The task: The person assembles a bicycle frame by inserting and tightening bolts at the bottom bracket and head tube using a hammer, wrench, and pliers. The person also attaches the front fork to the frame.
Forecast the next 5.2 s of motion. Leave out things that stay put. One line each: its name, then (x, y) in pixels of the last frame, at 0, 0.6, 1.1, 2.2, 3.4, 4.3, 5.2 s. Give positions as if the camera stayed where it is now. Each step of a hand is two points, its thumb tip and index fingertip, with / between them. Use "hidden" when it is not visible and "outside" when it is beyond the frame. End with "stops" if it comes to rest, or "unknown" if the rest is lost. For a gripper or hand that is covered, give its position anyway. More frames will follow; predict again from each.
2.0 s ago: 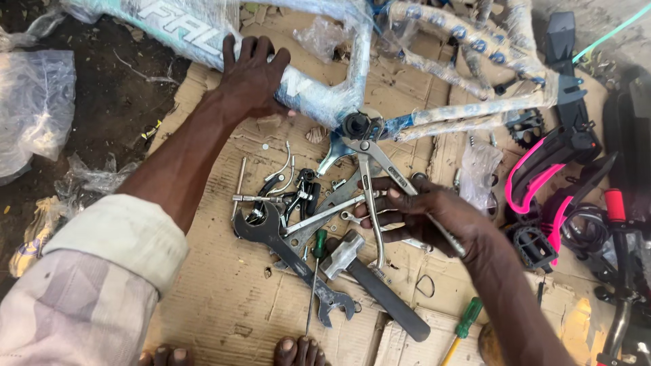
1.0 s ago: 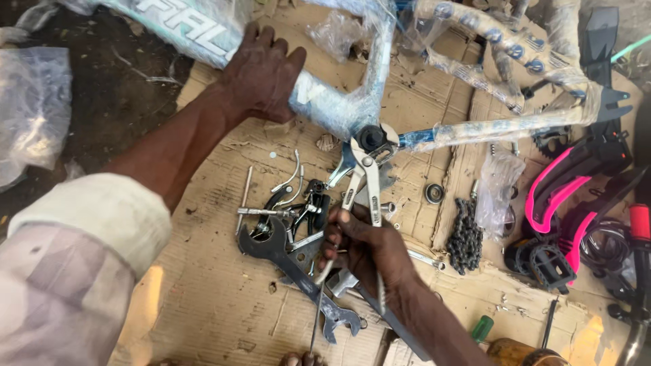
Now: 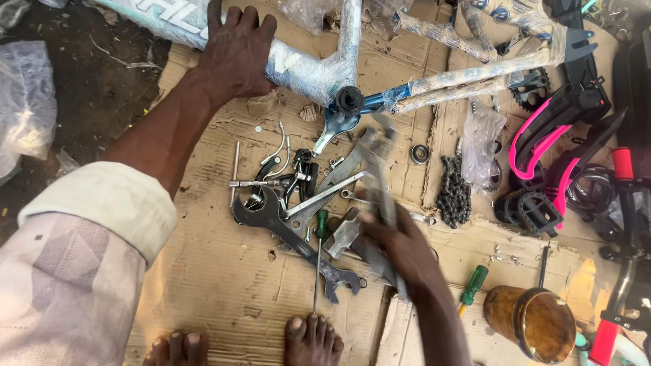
silver groove-joint pliers: (378, 178) (410, 253) (419, 256) stops
steel hammer with black handle: (364, 250) (364, 250) (368, 246) (367, 245) (379, 258) (377, 266) (435, 21)
flat grey multi-spanner: (334, 180) (334, 180) (334, 180) (365, 146) (332, 204) (321, 163) (321, 157)
T-handle socket wrench: (249, 183) (249, 183) (236, 196) (200, 173) stops
left hand: (265, 94)/(264, 30) (323, 137)/(310, 126) (310, 184)/(298, 182) (348, 172)/(339, 167) (363, 173)/(359, 152) (348, 131)/(341, 141) (354, 128)/(350, 138)
right hand: (368, 219)/(370, 200) (401, 274)/(415, 249) (363, 258)/(377, 238) (360, 257)/(374, 238) (383, 261)/(379, 250) (368, 267)/(371, 257) (420, 46)/(432, 8)

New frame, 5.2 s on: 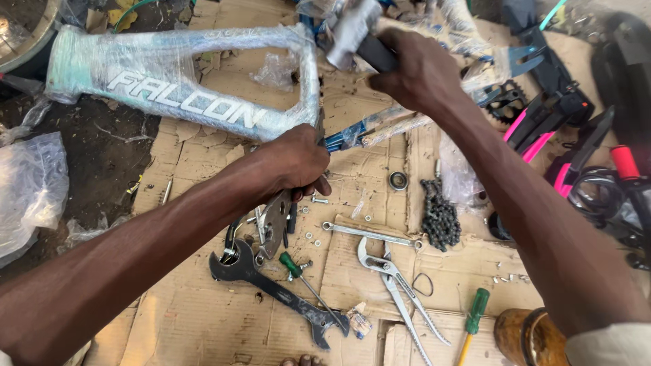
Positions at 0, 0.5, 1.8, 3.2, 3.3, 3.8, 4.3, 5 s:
steel hammer with black handle: (380, 56) hidden (382, 23) (357, 84) (358, 79) (427, 84) (386, 126) (367, 281)
flat grey multi-spanner: (290, 188) (290, 194) (291, 193) (291, 195) (291, 192) (290, 192) (298, 213) (296, 233)
left hand: (320, 158)/(320, 168) (322, 161)/(321, 166) (317, 164)/(315, 175) (318, 163)/(313, 171) (319, 163)/(315, 178) (317, 158)/(316, 169) (319, 201)/(325, 184) (278, 180)/(268, 153)
right hand: (374, 78)/(381, 45) (381, 48)/(389, 26) (385, 55)/(387, 24) (368, 103)/(362, 82) (372, 101)/(363, 78) (374, 108)/(360, 84) (376, 159)/(385, 134) (443, 211)/(451, 193)

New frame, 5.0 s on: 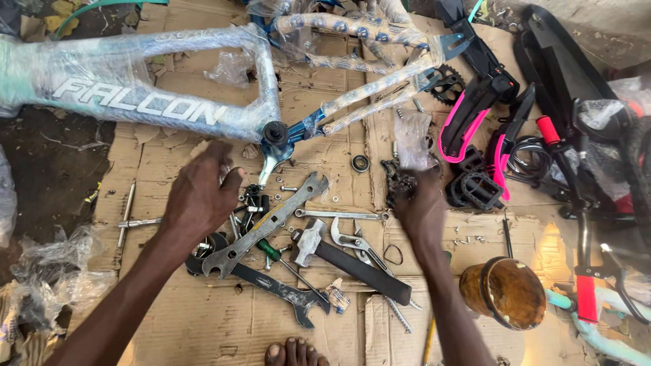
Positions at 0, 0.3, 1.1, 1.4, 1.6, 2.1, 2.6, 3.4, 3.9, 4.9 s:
black crank arm: hidden hidden hidden hidden hidden hidden (224, 132) (251, 118) (268, 115) (255, 99)
left hand: (243, 173)/(229, 150) (267, 150)/(242, 108) (250, 145)/(243, 109) (244, 141)/(241, 110) (253, 149)/(241, 114) (281, 127)/(269, 98) (241, 133)/(242, 139) (263, 127)/(271, 122) (258, 115)/(280, 119) (293, 168)/(290, 170)
right hand: (398, 188)/(404, 171) (459, 155)/(459, 150) (442, 70)/(439, 68) (431, 73)/(429, 67) (448, 65)/(449, 54) (402, 127)/(402, 121) (438, 107)/(436, 104) (449, 98)/(454, 98) (357, 167)/(357, 162) (304, 179)/(309, 166)

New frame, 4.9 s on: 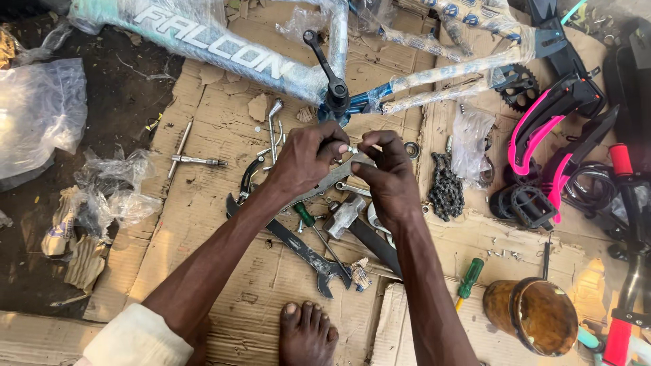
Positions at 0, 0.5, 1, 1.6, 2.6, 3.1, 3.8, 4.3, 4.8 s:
small silver cotter pin: (352, 150) (350, 152) (350, 159) hidden (376, 72) (356, 85) (351, 89) stops
left hand: (347, 143)/(343, 145) (341, 147)/(342, 144) (348, 157)/(346, 157) (332, 148)/(334, 150) (342, 89)/(336, 86) (342, 85)/(338, 83) (341, 84)/(337, 82) (340, 81)/(337, 81) (341, 47)/(342, 55)
right hand: (357, 157)/(364, 145) (360, 157)/(354, 148) (356, 163)/(353, 154) (375, 167)/(374, 162) (377, 80)/(375, 60) (359, 88)/(359, 76) (363, 91)/(350, 84) (356, 97)/(349, 72) (325, 104)/(359, 83)

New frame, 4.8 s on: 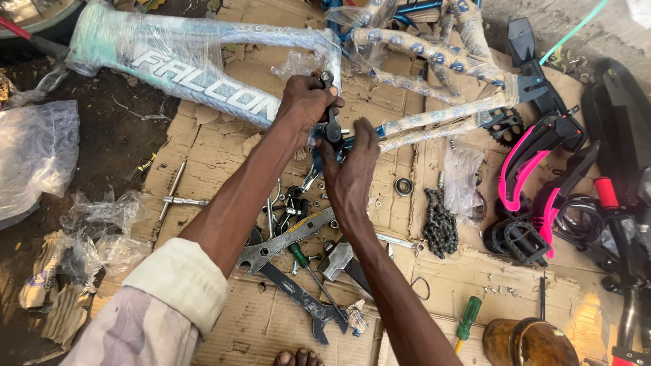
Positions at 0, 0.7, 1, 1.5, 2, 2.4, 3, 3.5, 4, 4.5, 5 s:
steel hammer with black handle: (357, 272) (357, 272) (357, 272) (356, 280) (418, 159) (399, 144) (400, 145) (376, 152) (373, 291) (353, 320) (353, 320)
black crank arm: (330, 108) (330, 114) (335, 136) (327, 127) (325, 126) (327, 127) (330, 131) (328, 136) (326, 133) (320, 131) (326, 141)
left hand: (334, 89)/(335, 95) (324, 64)/(340, 83) (311, 62)/(326, 84) (297, 71)/(310, 82) (303, 69)/(304, 81) (303, 70)/(305, 81) (301, 72)/(302, 86) (297, 72)/(301, 86) (324, 116)/(319, 111) (319, 133)/(296, 124) (328, 145)/(328, 169)
right hand: (319, 143)/(352, 123) (324, 147)/(342, 130) (336, 172)/(359, 150) (353, 291)/(362, 274) (400, 190)/(429, 158) (388, 161)/(404, 131) (397, 151)/(402, 136) (377, 152)/(383, 137) (356, 304)/(369, 268) (381, 229)/(373, 219) (375, 221)/(371, 215)

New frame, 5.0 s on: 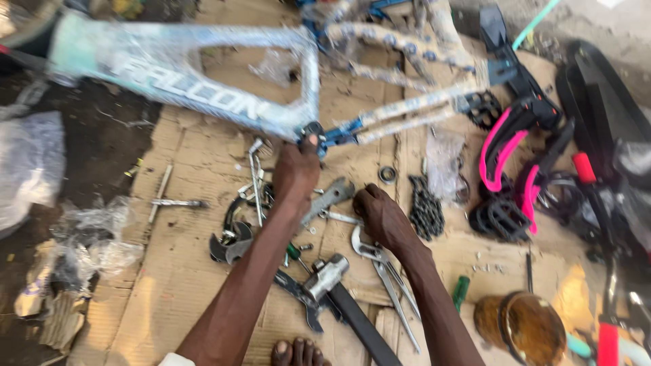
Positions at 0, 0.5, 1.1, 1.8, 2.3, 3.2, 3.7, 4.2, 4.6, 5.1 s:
left hand: (312, 139)/(315, 163) (302, 140)/(299, 132) (299, 132)/(300, 133) (297, 134)/(300, 134) (297, 131)/(301, 130) (297, 136)/(299, 134) (298, 137)/(300, 136) (297, 137)/(301, 135) (296, 136)/(300, 135) (304, 131)/(303, 132)
right hand: (365, 211)/(360, 206) (362, 209)/(356, 207) (361, 211)/(359, 208) (368, 204)/(367, 199) (347, 154)/(350, 153) (329, 142)/(330, 132) (326, 142)/(328, 135) (343, 133)/(325, 159) (332, 132)/(321, 157) (327, 132)/(327, 138)

